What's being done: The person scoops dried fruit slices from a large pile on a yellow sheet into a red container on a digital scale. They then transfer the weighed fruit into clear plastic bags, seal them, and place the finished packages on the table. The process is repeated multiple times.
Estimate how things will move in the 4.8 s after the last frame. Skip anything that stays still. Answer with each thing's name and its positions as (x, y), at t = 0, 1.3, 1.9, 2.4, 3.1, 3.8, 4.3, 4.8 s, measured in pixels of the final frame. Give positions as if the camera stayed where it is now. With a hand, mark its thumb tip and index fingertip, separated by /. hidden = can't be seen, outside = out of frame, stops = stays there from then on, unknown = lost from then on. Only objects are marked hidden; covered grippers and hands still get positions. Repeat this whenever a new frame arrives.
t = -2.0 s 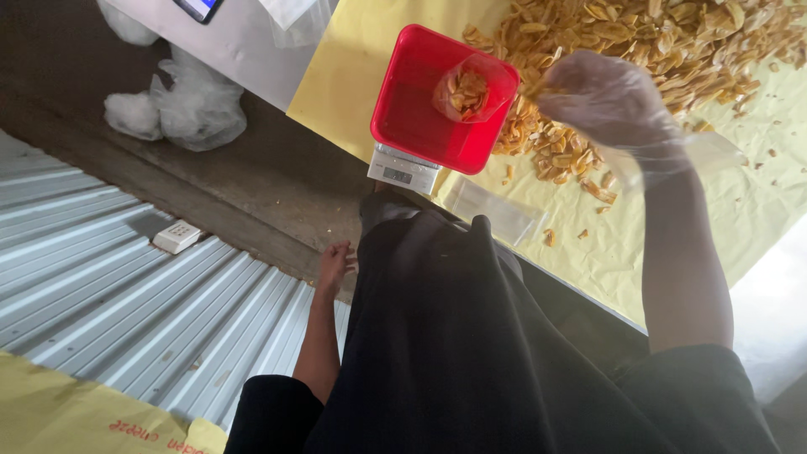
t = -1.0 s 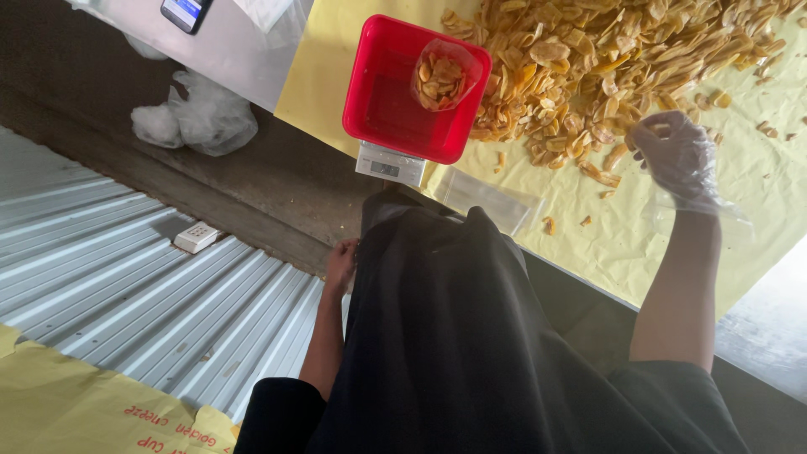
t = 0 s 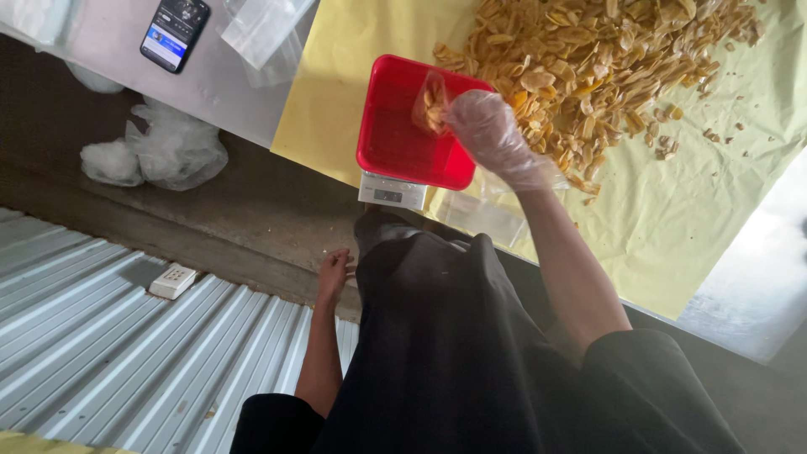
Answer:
clear plastic bag of dried fruit slices: (432, 106) (789, 283) outside outside hidden hidden hidden hidden
left hand: (347, 247)/(349, 244) (454, 303)/(449, 299) (553, 270)/(545, 264) (618, 320)/(603, 314) (640, 319)/(628, 313) (529, 259)/(522, 250) (497, 195)/(514, 159) (494, 166)/(495, 169)
right hand: (444, 111)/(454, 120) outside outside outside outside (734, 285)/(727, 277) (678, 312)/(676, 303) (707, 280)/(703, 270)

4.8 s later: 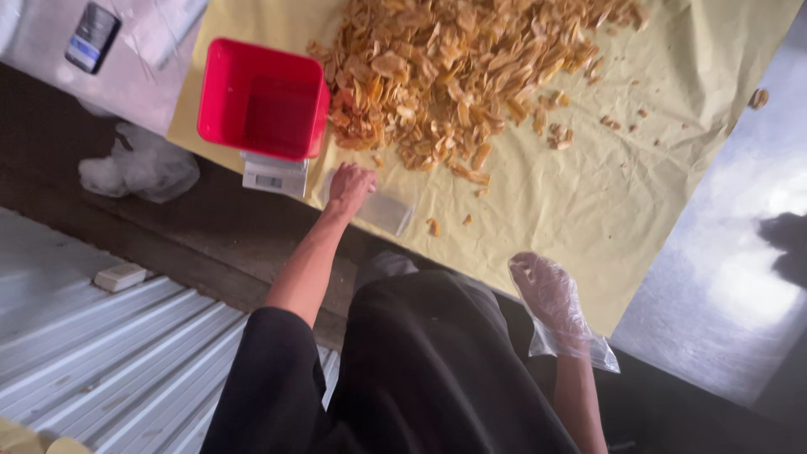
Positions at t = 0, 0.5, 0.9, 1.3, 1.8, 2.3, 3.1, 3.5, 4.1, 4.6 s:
clear plastic bag for fruit slices: (371, 208) (396, 225) (456, 228) (524, 282) (529, 282) (530, 280) (503, 276) (508, 274) (526, 255) (523, 216)
left hand: (371, 183)/(373, 186) (413, 199)/(417, 201) (434, 187)/(429, 162) (506, 228)/(518, 223) (519, 246)/(525, 236) (528, 262)/(522, 250) (526, 278)/(478, 253) (514, 251)/(499, 227) (532, 261)/(527, 252) (489, 236)/(520, 193)
right hand: (514, 272)/(515, 264) (430, 238)/(453, 197) (484, 217)/(479, 213) (541, 231)/(541, 230) (544, 252)/(552, 248) (536, 261)/(544, 254) (524, 270)/(520, 244) (529, 264)/(523, 254) (554, 275)/(542, 256) (559, 240)/(570, 232)

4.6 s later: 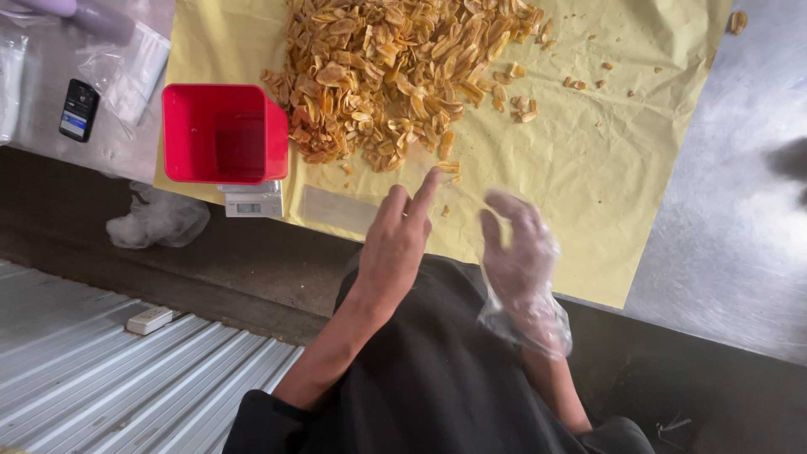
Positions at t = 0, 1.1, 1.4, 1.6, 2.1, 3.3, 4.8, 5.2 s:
clear plastic bag for fruit slices: (448, 192) (462, 147) (451, 148) (449, 160) (496, 162) (443, 182) (362, 115) (440, 117)
handful of dried fruit slices: hidden hidden hidden hidden hidden hidden (434, 94) (464, 90)
left hand: (425, 217)/(438, 169) (462, 243)/(465, 231) (454, 234)/(457, 224) (460, 234)/(462, 225) (475, 252)/(479, 248) (412, 213)/(428, 189) (365, 153)/(356, 114) (455, 142)/(436, 94)
right hand: (487, 209)/(492, 198) (484, 171)/(488, 139) (494, 160)/(499, 137) (483, 179)/(433, 164) (536, 134)/(530, 103) (428, 207)/(429, 185) (449, 72)/(438, 66) (467, 87)/(491, 67)

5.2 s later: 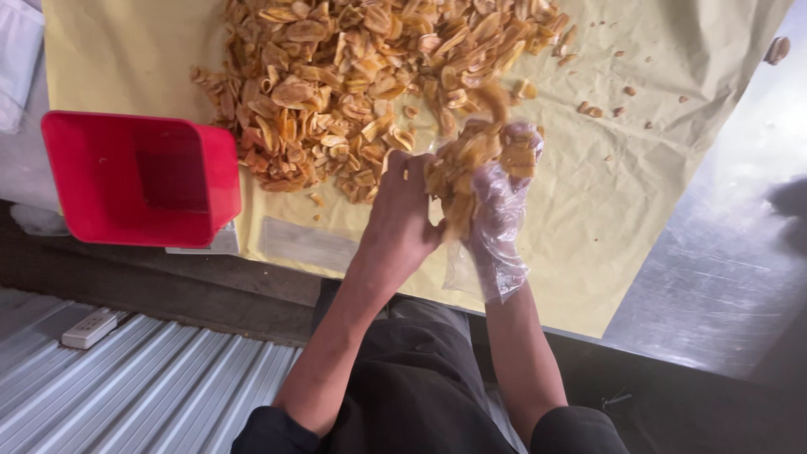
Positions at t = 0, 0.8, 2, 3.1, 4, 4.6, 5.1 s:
clear plastic bag for fruit slices: (438, 185) (474, 186) (472, 176) (452, 173) (466, 198) (463, 187) (417, 186)
handful of dried fruit slices: (473, 164) (477, 193) hidden hidden hidden hidden hidden
handful of dried fruit slices: hidden hidden hidden (478, 76) (490, 215) hidden hidden
left hand: (453, 217)/(434, 156) (463, 231)/(460, 174) (450, 227)/(469, 170) (448, 214)/(434, 157) (466, 228)/(450, 168) (471, 236)/(455, 177) (433, 240)/(418, 181)
right hand: (480, 171)/(510, 131) (478, 224)/(467, 181) (509, 199)/(527, 173) (465, 75)/(483, 50) (472, 237)/(481, 226) (544, 156)/(557, 143) (405, 103)/(426, 83)

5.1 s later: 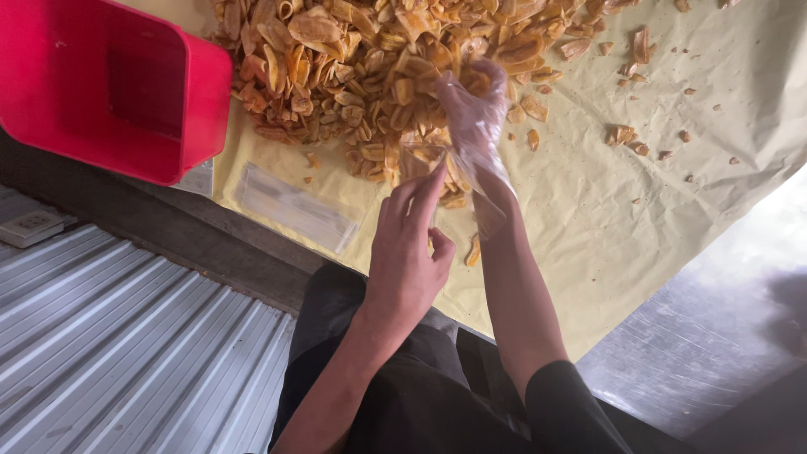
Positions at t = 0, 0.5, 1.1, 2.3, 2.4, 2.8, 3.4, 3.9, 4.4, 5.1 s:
clear plastic bag for fruit slices: (435, 170) (466, 173) (460, 184) (437, 160) (439, 161) (442, 170) (447, 173) (502, 163) (588, 294) (602, 287)
handful of dried fruit slices: (464, 78) (559, 160) (481, 203) hidden hidden hidden hidden hidden hidden hidden
handful of dried fruit slices: hidden hidden hidden (521, 81) (535, 113) (455, 184) hidden hidden hidden hidden
left hand: (435, 234)/(439, 164) (455, 216)/(462, 141) (457, 226)/(459, 151) (423, 199)/(415, 134) (425, 202)/(420, 133) (432, 212)/(423, 141) (422, 202)/(432, 143) (462, 206)/(500, 159) (576, 303)/(620, 289) (364, 224)/(367, 204)
right hand: (441, 77)/(469, 62) (547, 169)/(568, 165) (471, 221)/(481, 185) (500, 85)/(539, 68) (500, 123)/(538, 114) (433, 205)/(460, 199) (476, 189)/(484, 190) (544, 212)/(552, 227) (633, 329)/(630, 340) (641, 344)/(663, 350)

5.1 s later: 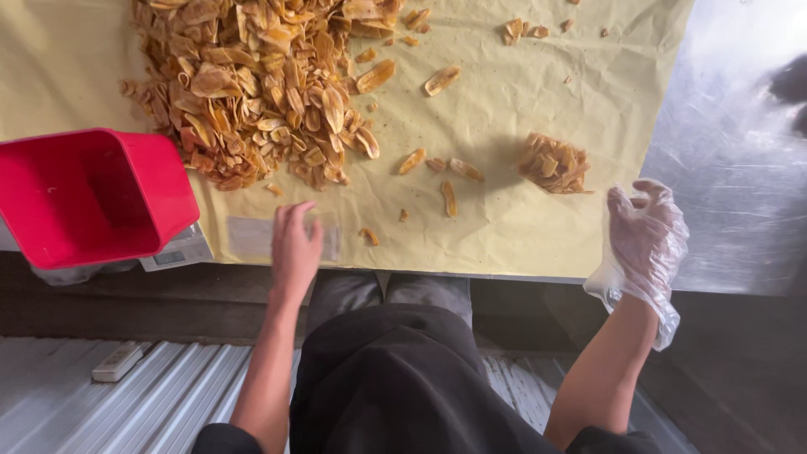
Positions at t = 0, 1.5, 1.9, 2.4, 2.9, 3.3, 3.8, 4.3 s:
clear plastic bag for fruit slices: (554, 164) (601, 165) (579, 169) (584, 157) stops
empty clear plastic bag: hidden (314, 207) (395, 212) (448, 200) (386, 250) (353, 277) (327, 297) (342, 301)
left hand: (318, 219)/(311, 201) (298, 230)/(293, 219) (374, 245)/(365, 230) (403, 244)/(420, 230) (329, 211)/(347, 192) (324, 244)/(346, 224) (300, 246)/(329, 239) (323, 260)/(335, 251)
right hand: (612, 193)/(639, 189) (631, 181)/(634, 201) (587, 184)/(619, 164) (521, 237)/(563, 197) (430, 242)/(432, 237) (362, 256)/(367, 242) (338, 252)/(345, 249) (345, 255)/(363, 239)

